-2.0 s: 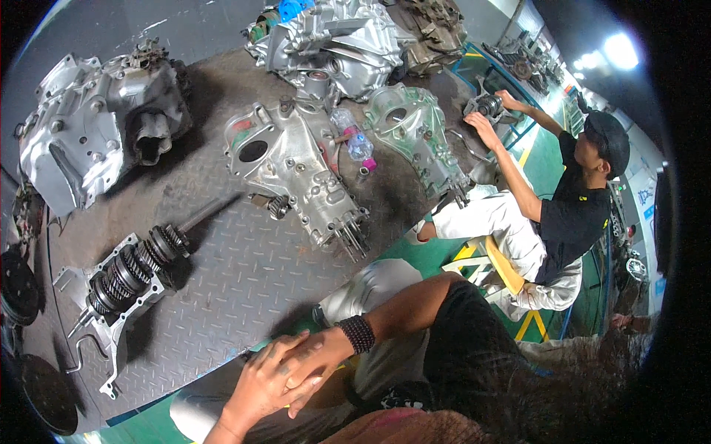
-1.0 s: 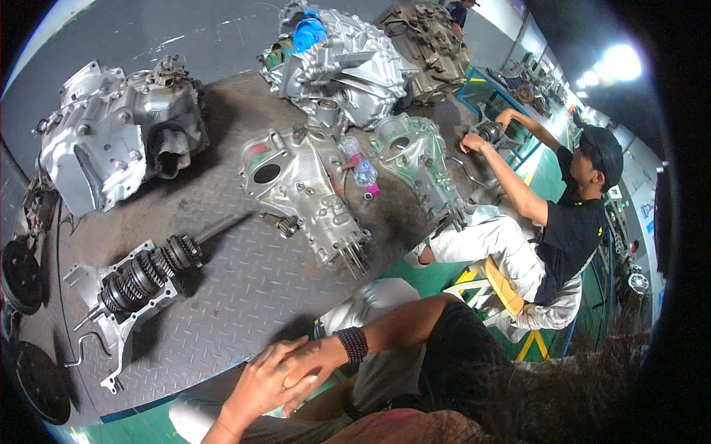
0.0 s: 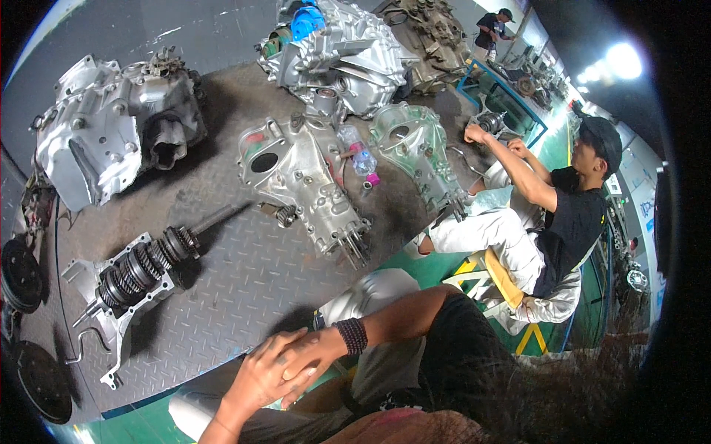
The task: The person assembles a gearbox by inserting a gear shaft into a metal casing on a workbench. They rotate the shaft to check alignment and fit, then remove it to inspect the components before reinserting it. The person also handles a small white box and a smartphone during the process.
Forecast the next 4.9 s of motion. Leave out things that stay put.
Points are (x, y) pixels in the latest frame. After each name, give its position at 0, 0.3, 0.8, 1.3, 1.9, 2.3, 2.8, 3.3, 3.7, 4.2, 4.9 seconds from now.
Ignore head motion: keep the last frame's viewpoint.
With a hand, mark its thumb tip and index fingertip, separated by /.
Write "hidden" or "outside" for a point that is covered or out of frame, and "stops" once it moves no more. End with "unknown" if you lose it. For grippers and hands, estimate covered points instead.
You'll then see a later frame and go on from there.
left hand: (313, 369)/(310, 341) (312, 369)/(306, 345) (312, 370)/(308, 340) (313, 371)/(309, 342) (314, 370)/(312, 340) (316, 371)/(312, 340) (314, 370)/(311, 341) (315, 370)/(313, 341) (314, 370)/(310, 344) (319, 374)/(313, 344) (189, 321)/(174, 296)
right hand: (298, 376)/(283, 387) (299, 391)/(289, 377) (301, 387)/(282, 380) (301, 384)/(289, 380) (305, 383)/(287, 379) (307, 382)/(288, 377) (305, 386)/(287, 380) (306, 384)/(288, 379) (305, 385)/(289, 379) (308, 390)/(290, 387) (261, 345)/(249, 329)

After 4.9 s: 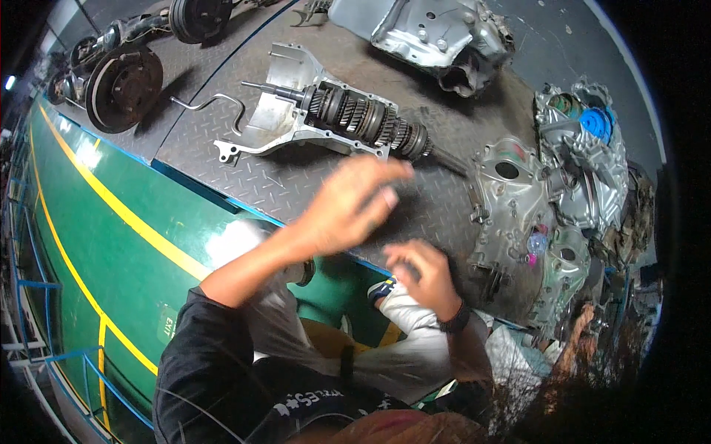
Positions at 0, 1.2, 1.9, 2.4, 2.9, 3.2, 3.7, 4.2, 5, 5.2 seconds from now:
long steel gear shaft with stacked gears: (371, 124) (344, 106) (337, 108) (342, 115) (366, 126) (371, 125) (388, 158) (380, 216) (387, 212) (387, 212)
left hand: (391, 198)/(401, 170) (263, 81)/(277, 62) (264, 90)/(277, 62) (252, 98)/(279, 61) (280, 103)/(299, 65) (287, 104)/(295, 69) (278, 141)/(289, 88) (300, 208)/(306, 167) (309, 207)/(328, 170) (333, 219)/(343, 168)
right hand: (393, 268)/(392, 248) (374, 141)/(383, 125) (377, 126)/(382, 131) (390, 128)/(393, 145) (418, 120)/(409, 152) (425, 116)/(423, 155) (435, 167)/(437, 187) (422, 216)/(424, 230) (420, 213)/(428, 217) (418, 207)/(425, 206)

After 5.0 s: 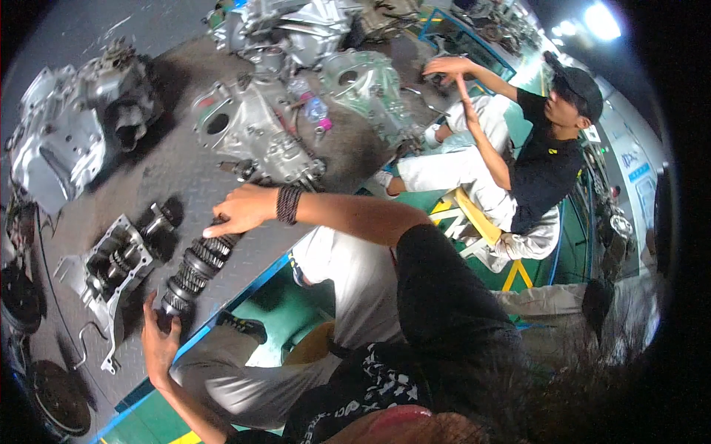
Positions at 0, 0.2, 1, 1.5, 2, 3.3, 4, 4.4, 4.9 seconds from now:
left hand: (177, 321)/(154, 291) (192, 308)/(156, 279) (200, 296)/(167, 276) (204, 296)/(170, 275) (202, 297)/(166, 272) (209, 288)/(177, 259) (206, 284)/(179, 257) (207, 286)/(177, 256) (171, 317)/(150, 298)
right hand: (211, 236)/(230, 220) (206, 235)/(217, 220) (207, 241)/(213, 230) (204, 236)/(221, 231) (207, 246)/(212, 234) (230, 259)/(195, 229) (226, 263)/(194, 235) (229, 259)/(189, 218) (259, 218)/(242, 200)

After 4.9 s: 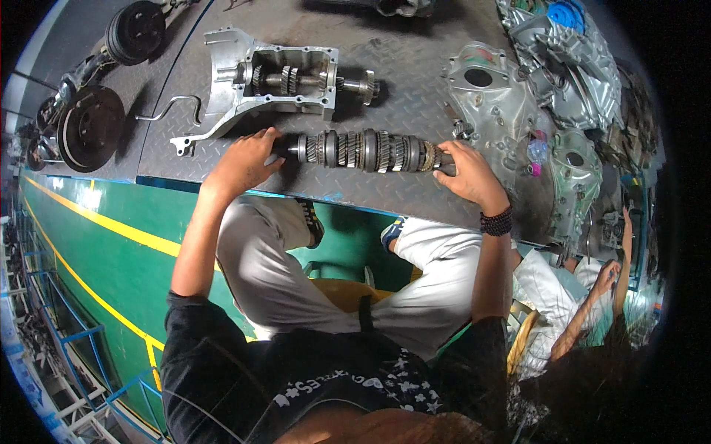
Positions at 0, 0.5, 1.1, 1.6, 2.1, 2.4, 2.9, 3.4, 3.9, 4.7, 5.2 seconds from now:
long steel gear shaft with stacked gears: (369, 151) (368, 154) (368, 156) (368, 155) (370, 160) (336, 93) (308, 69) (318, 69) (317, 74) (301, 66) (289, 70)
left hand: (282, 161)/(282, 130) (292, 163)/(288, 139) (294, 168)/(288, 151) (289, 164)/(273, 152) (274, 173)/(261, 160) (223, 108)/(214, 95) (223, 76)/(217, 66) (222, 66)/(225, 54) (222, 69)/(225, 58) (206, 57)/(206, 45) (198, 63)/(196, 50)
right hand: (436, 173)/(438, 147) (428, 173)/(426, 143) (439, 167)/(438, 151) (438, 166)/(438, 156) (446, 169)/(447, 157) (430, 115)/(431, 106) (388, 81)/(392, 80) (396, 81)/(400, 80) (393, 83)/(398, 81) (380, 75)/(390, 78) (367, 75)/(373, 75)

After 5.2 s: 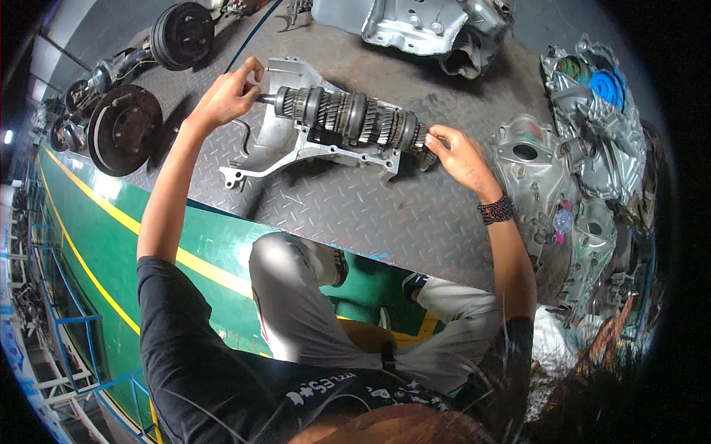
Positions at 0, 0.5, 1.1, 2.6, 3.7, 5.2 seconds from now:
long steel gear shaft with stacked gears: (352, 119) (351, 119) (379, 128) stops
left hand: (255, 90)/(255, 76) (251, 89)/(250, 76) (281, 96)/(280, 86) (273, 86)/(270, 75) (268, 110)/(270, 107) (270, 112)/(273, 107)
right hand: (427, 137)/(430, 136) (423, 138)/(425, 138) (447, 152)/(451, 152) (444, 156)/(448, 143) (444, 161)/(447, 158) (407, 178)/(422, 113)

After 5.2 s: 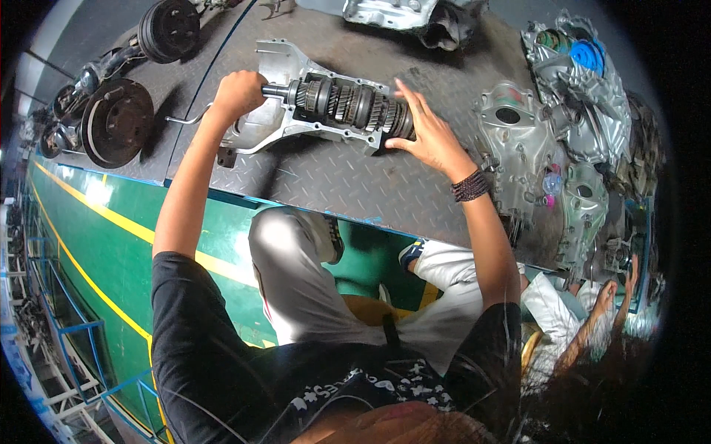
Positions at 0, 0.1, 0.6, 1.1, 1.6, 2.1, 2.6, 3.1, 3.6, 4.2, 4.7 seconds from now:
long steel gear shaft with stacked gears: (360, 107) (358, 106) (356, 105) (349, 106) (348, 102) (305, 75) (333, 97) (349, 99) (392, 120) (356, 103) (374, 103)
open silver gearbox half casing: (291, 115) (286, 114) (283, 114) (277, 116) (259, 114) (246, 105) (265, 110) (283, 111) (296, 113) stops
small gear on a short shaft: hidden hidden hidden hidden hidden hidden (489, 176) (485, 167) (443, 188) (465, 179) (420, 168)
left hand: (256, 95)/(259, 90) (255, 95)/(258, 90) (254, 96)/(258, 89) (252, 92)/(257, 82) (235, 90)/(245, 75) (228, 78)/(232, 62) (239, 89)/(246, 79) (253, 86)/(257, 80) (363, 135)/(372, 83) (463, 150)/(445, 131) (463, 148)/(444, 127)
right hand: (393, 146)/(403, 83) (409, 145)/(421, 80) (412, 150)/(418, 128) (410, 148)/(424, 131) (431, 146)/(434, 125) (422, 166)/(433, 150) (482, 167)/(485, 158) (478, 171)/(485, 162) (451, 188)/(438, 176) (466, 173)/(461, 166) (424, 162)/(421, 164)

